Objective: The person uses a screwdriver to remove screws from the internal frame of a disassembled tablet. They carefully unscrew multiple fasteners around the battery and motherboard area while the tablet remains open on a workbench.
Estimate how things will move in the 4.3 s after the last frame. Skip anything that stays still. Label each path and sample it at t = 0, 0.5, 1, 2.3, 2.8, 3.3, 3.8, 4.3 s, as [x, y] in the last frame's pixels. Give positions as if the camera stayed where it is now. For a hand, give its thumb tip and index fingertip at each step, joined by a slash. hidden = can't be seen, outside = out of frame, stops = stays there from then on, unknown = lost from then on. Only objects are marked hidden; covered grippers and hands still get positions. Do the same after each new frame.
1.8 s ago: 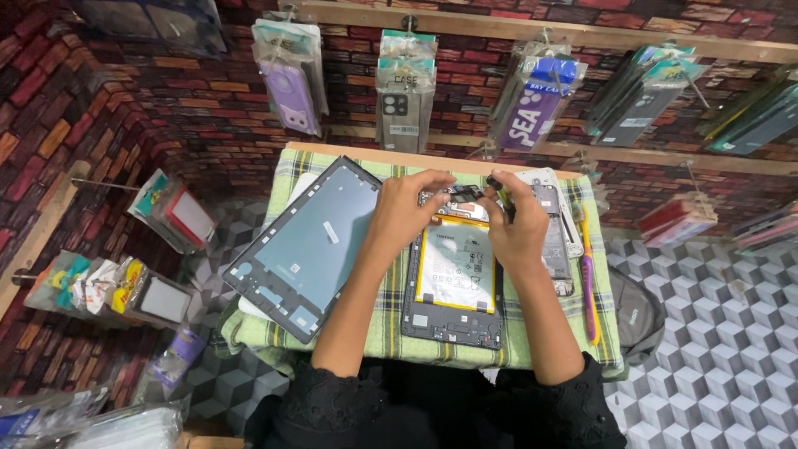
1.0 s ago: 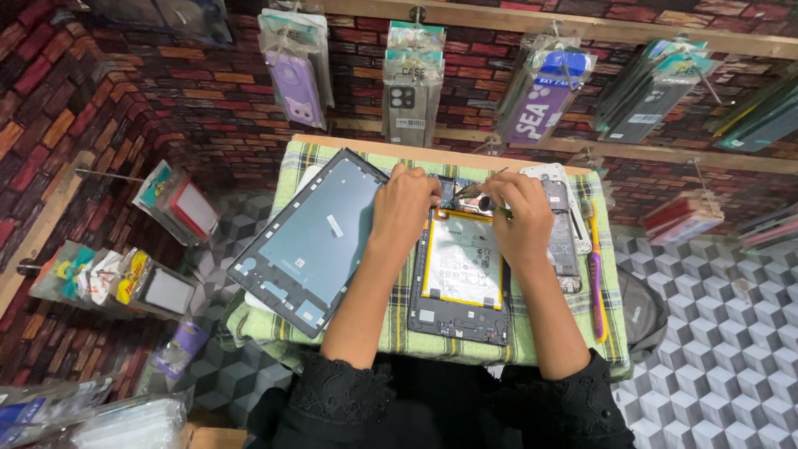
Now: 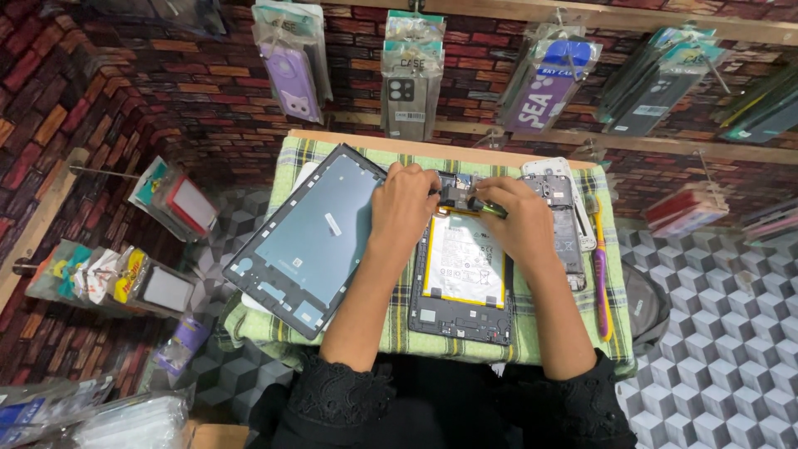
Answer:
green and black precision screwdriver: [489, 207] [505, 196] [502, 201] [512, 211] [528, 204] [517, 207] [510, 208] [499, 211]
small metal shield plate: [460, 192] [478, 185] [477, 187] [472, 228] [478, 194] [472, 193] stops
left hand: [434, 199]/[434, 187] [434, 200]/[435, 194] [431, 215]/[434, 215] [437, 196]/[438, 190] [443, 216]/[440, 200] [438, 214]/[433, 202] [414, 204]/[417, 207] [418, 218]/[421, 218]
right hand: [484, 215]/[478, 198] [508, 203]/[503, 186] [501, 208]/[500, 190] [504, 223]/[492, 211] [511, 200]/[504, 188] [495, 206]/[493, 196] [494, 210]/[485, 196] [498, 216]/[482, 199]

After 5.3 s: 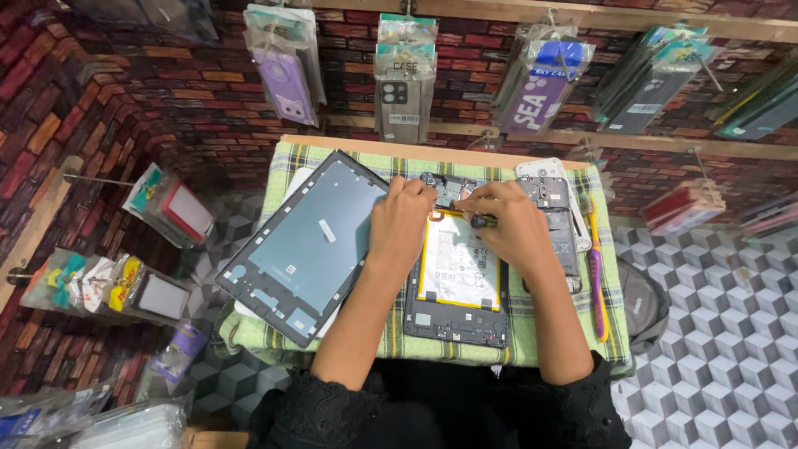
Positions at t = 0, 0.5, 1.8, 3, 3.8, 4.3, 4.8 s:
green and black precision screwdriver: [484, 221] [476, 222] [507, 224] [514, 181] [515, 178] [515, 178] [526, 177]
left hand: [425, 206]/[431, 199] [419, 200]/[430, 189] [438, 205]/[438, 193] [439, 208]/[462, 190] [284, 260]/[286, 252] [372, 252]/[371, 248] [378, 232]/[372, 230]
right hand: [480, 227]/[457, 206] [480, 228]/[453, 203] [494, 223]/[475, 192] [499, 202]/[533, 147] [498, 193]/[539, 156] [497, 193]/[538, 157] [501, 190]/[554, 158]

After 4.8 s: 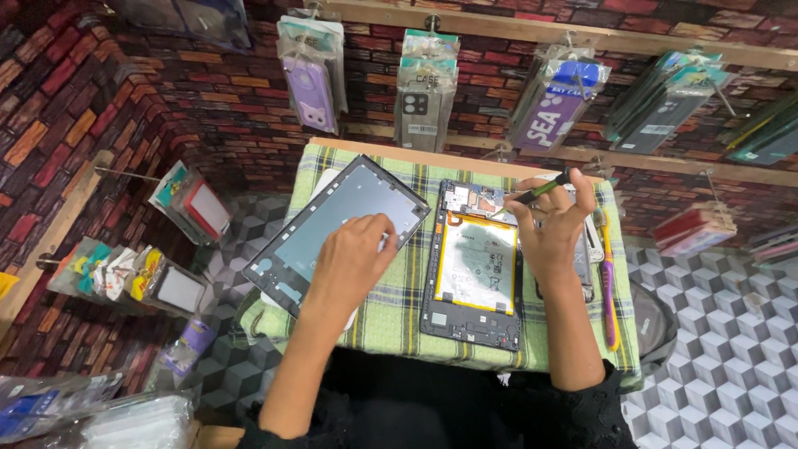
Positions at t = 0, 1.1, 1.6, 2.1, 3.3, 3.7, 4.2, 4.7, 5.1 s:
green and black precision screwdriver: [539, 191] [543, 198] [552, 197] [556, 195] [540, 193] stops
left hand: [392, 237]/[385, 235] [482, 218]/[471, 197] [484, 217]/[477, 198] [475, 210]/[478, 195] [466, 226]/[479, 213] stops
right hand: [513, 202]/[567, 173] [513, 205]/[587, 182] [518, 205]/[593, 184] [527, 200]/[598, 182] [524, 197]/[569, 166] stops

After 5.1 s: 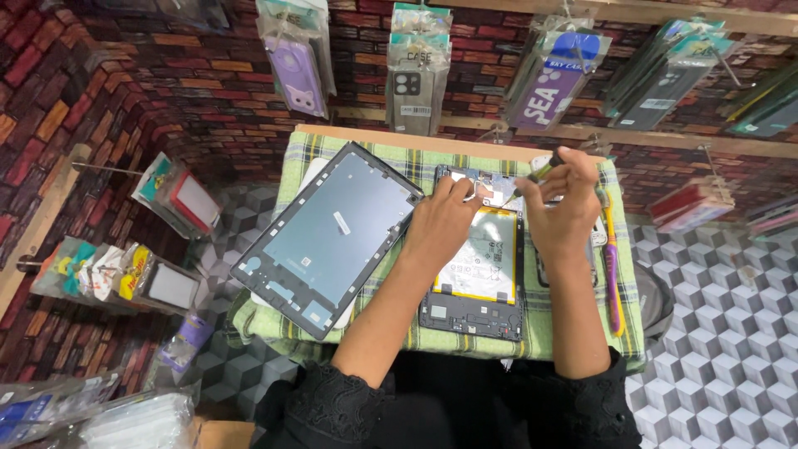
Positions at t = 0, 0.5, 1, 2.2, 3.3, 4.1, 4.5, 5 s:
green and black precision screwdriver: [536, 176] [536, 172] [529, 176] [452, 181] [451, 193] [558, 160] stops
left hand: [462, 213]/[478, 198] [464, 209]/[480, 198] [464, 210]/[482, 197] [462, 183]/[463, 175] [474, 185]/[472, 183] [493, 193]/[485, 165] [487, 189]/[484, 177] [485, 186]/[483, 179]
right hand: [526, 176]/[565, 146] [535, 180]/[567, 151] [515, 177]/[553, 149] [433, 204]/[478, 165] [438, 199]/[479, 175] [567, 149]/[609, 140] [550, 152]/[599, 138] [549, 154]/[609, 139]

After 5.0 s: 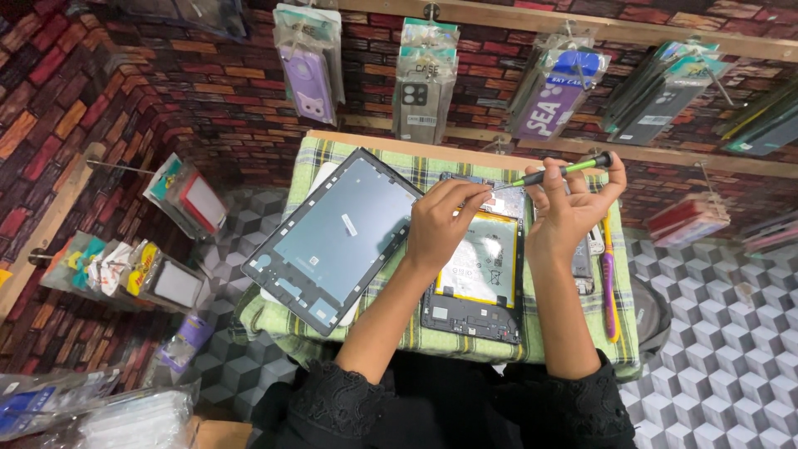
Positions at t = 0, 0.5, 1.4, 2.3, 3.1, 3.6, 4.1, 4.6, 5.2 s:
green and black precision screwdriver: [557, 172] [561, 177] [527, 173] [520, 176] stops
left hand: [487, 195]/[485, 188] [482, 196]/[480, 189] [472, 213]/[471, 209] [470, 215]/[472, 213] [469, 215]/[473, 207] stops
right hand: [550, 165]/[607, 153] [540, 177]/[613, 167] [509, 181]/[548, 150] [517, 179]/[545, 148] [500, 191]/[535, 150] [502, 186]/[540, 156] [507, 187]/[543, 155] [496, 189]/[535, 155] [512, 184]/[543, 156]

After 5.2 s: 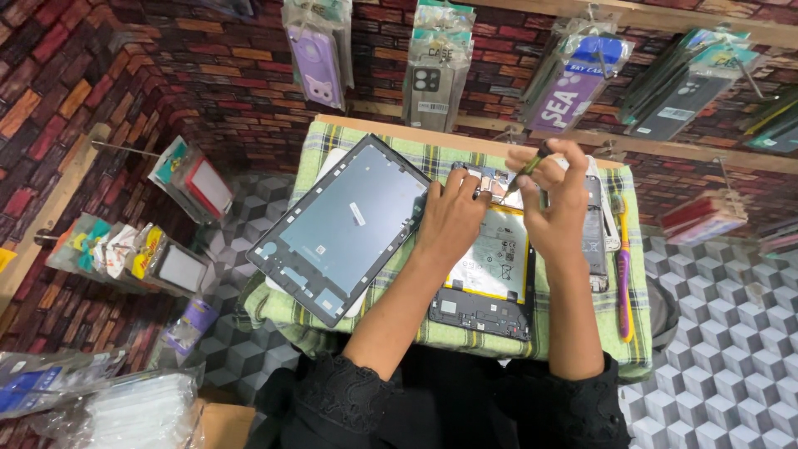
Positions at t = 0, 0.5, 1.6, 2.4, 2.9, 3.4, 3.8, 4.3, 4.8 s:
green and black precision screwdriver: [527, 168] [539, 172] [446, 216] [473, 207] [566, 157] [567, 158] [563, 161] [563, 166] [560, 169]
left hand: [476, 205]/[484, 196] [468, 209]/[480, 195] [489, 206]/[484, 192] [485, 203]/[481, 197] [497, 184]/[484, 160] [482, 180]/[482, 165] [480, 184]/[481, 172] stops
right hand: [524, 176]/[557, 148] [514, 173]/[568, 143] [430, 226]/[472, 207] [457, 213]/[512, 202] [570, 151]/[626, 142] [563, 155]/[625, 144] [551, 159]/[620, 143] [550, 165]/[621, 156] [545, 169]/[614, 161]

